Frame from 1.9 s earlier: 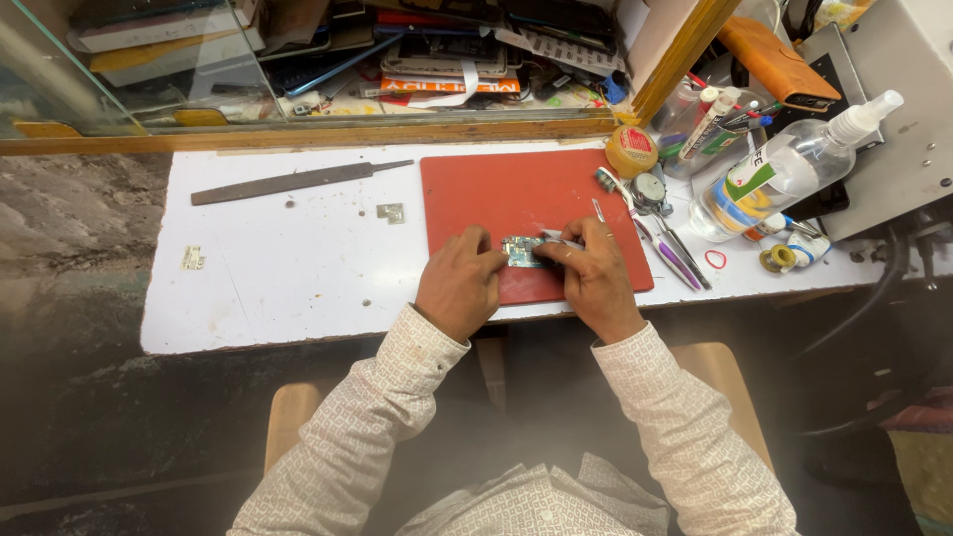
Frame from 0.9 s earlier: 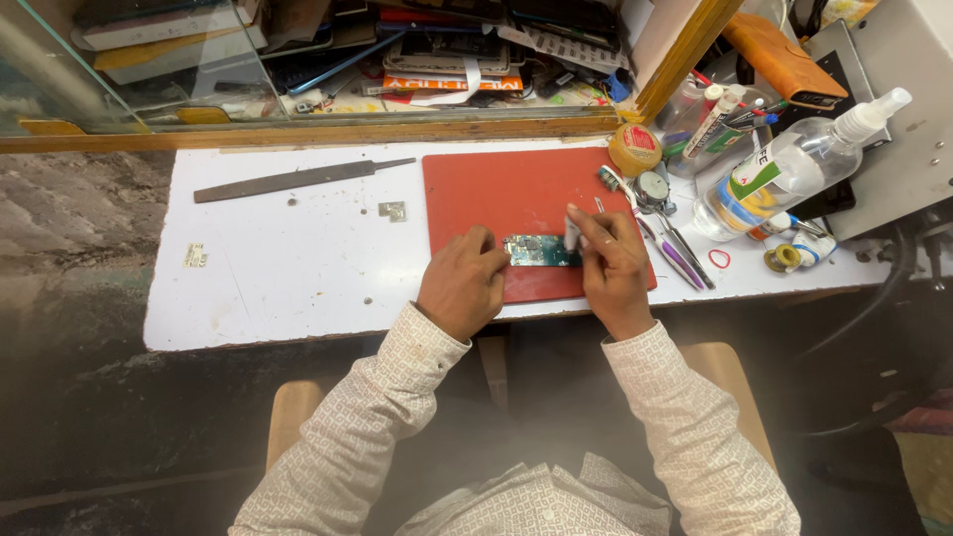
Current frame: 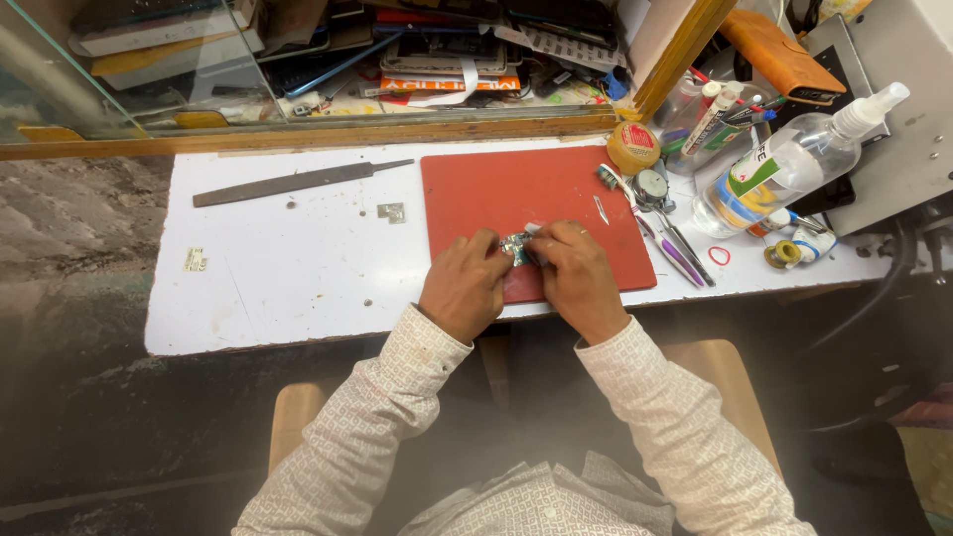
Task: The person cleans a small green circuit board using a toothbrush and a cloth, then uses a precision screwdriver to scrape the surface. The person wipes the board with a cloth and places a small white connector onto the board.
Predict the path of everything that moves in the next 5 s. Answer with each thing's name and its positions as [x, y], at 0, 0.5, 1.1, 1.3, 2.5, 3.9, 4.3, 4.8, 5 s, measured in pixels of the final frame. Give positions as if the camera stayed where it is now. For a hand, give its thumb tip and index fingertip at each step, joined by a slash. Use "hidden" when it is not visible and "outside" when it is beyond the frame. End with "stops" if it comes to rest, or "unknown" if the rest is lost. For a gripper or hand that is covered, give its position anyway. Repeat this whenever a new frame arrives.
small green circuit board: [517, 247] [513, 245] [524, 241] [522, 240] [543, 246] [548, 249] [548, 250] [539, 252] [519, 249]
small grey-white cloth: [532, 235] [522, 230] [527, 256] [525, 258] [571, 227] [578, 225] [578, 225] [553, 229] [527, 249]
left hand: [499, 271]/[507, 262] [500, 269]/[509, 258] [496, 270]/[510, 261] [500, 270]/[509, 261] [509, 264]/[504, 237] [505, 267]/[508, 240] [503, 265]/[508, 239] [507, 267]/[507, 238] [509, 266]/[511, 248]
right hand: [547, 255]/[533, 245] [532, 254]/[519, 242] [535, 268]/[525, 253] [524, 271]/[524, 254] [592, 220]/[593, 213] [603, 219]/[606, 211] [603, 219]/[606, 211] [569, 231]/[571, 223] [542, 252]/[535, 240]

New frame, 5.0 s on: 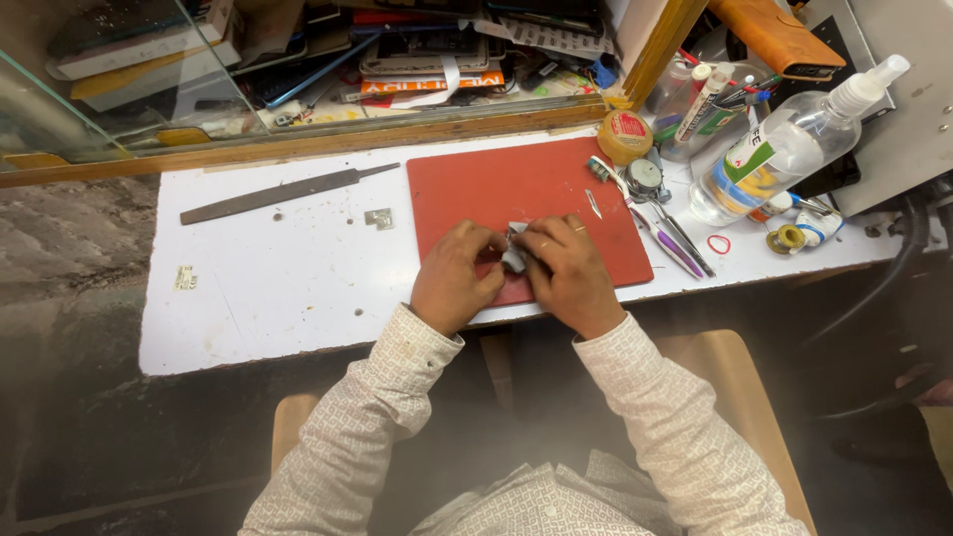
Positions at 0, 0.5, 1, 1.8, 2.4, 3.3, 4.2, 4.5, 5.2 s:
small green circuit board: [508, 250] [514, 249] [512, 254] [517, 259] [520, 236] [513, 258] [492, 266] [489, 267] [509, 261]
small grey-white cloth: [515, 250] [526, 256] [519, 253] [531, 256] [535, 232] [586, 236] [514, 248] [507, 244] [559, 230]
left hand: [499, 268]/[499, 249] [502, 262]/[498, 247] [500, 264]/[491, 235] [502, 270]/[495, 237] [490, 260]/[490, 239] [489, 251]/[497, 243] [499, 285]/[491, 247] stops
right hand: [531, 253]/[522, 240] [539, 257]/[533, 250] [532, 265]/[527, 257] [544, 276]/[535, 256] [541, 249]/[539, 223] [583, 247]/[584, 231] [500, 315]/[513, 258] [487, 303]/[507, 243] [574, 247]/[564, 224]

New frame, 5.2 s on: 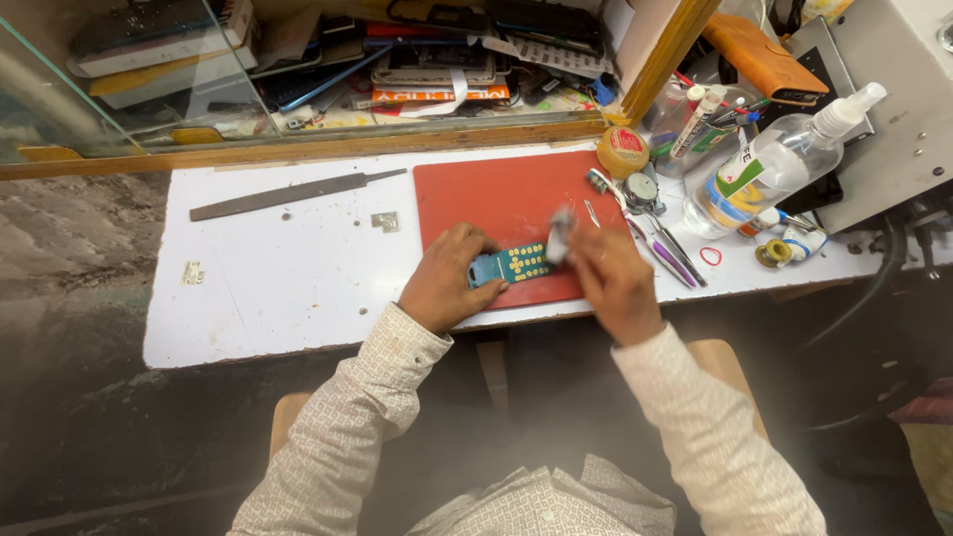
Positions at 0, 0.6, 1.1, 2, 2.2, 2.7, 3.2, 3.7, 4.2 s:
small grey-white cloth: [560, 237] [582, 197] stops
grey precision screwdriver: [669, 240] [674, 207] [677, 186] [656, 240] [645, 256] [640, 269] [665, 300] [746, 315] [635, 306]
left hand: [502, 286]/[495, 253] [502, 283]/[498, 249] [502, 284]/[497, 250] [503, 282]/[498, 248] [503, 281]/[500, 248] [505, 283]/[501, 245] [619, 279]/[633, 267] [681, 198]/[677, 181] [509, 282]/[489, 246]
right hand: [575, 252]/[567, 230] [661, 207]/[670, 193] [676, 189]/[685, 169] [662, 230]/[648, 226] [639, 258]/[639, 239] [619, 277]/[635, 258] [638, 301]/[651, 280] [724, 310]/[744, 293] [619, 303]/[622, 287]

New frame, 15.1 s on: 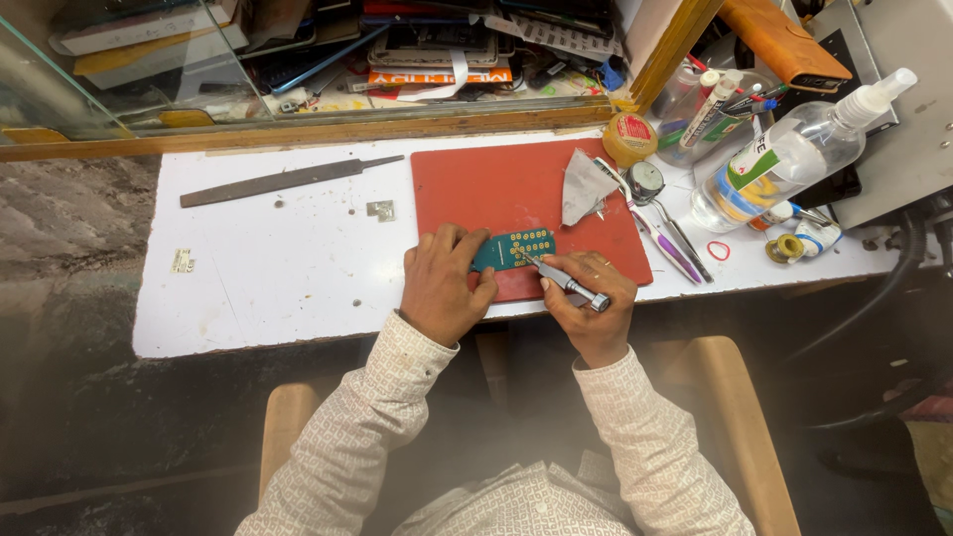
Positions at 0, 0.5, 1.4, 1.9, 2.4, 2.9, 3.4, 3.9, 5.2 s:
small green circuit board: [511, 249] [512, 249] [512, 250] [513, 249] [512, 250] [505, 252] [488, 255] [516, 247] [510, 247]
left hand: [489, 275]/[485, 234] [488, 274]/[486, 235] [488, 274]/[486, 233] [489, 275]/[485, 234] [488, 275]/[486, 234] [486, 276]/[480, 236] [467, 284]/[461, 243] [491, 270]/[487, 231] [487, 270]/[483, 230]
right hand: [550, 279]/[549, 256] [549, 280]/[549, 256] [554, 276]/[557, 255] [551, 287]/[550, 265] [554, 291]/[553, 270] [552, 291]/[553, 267] [537, 289]/[541, 266] [568, 282]/[569, 260] [561, 283]/[562, 262]

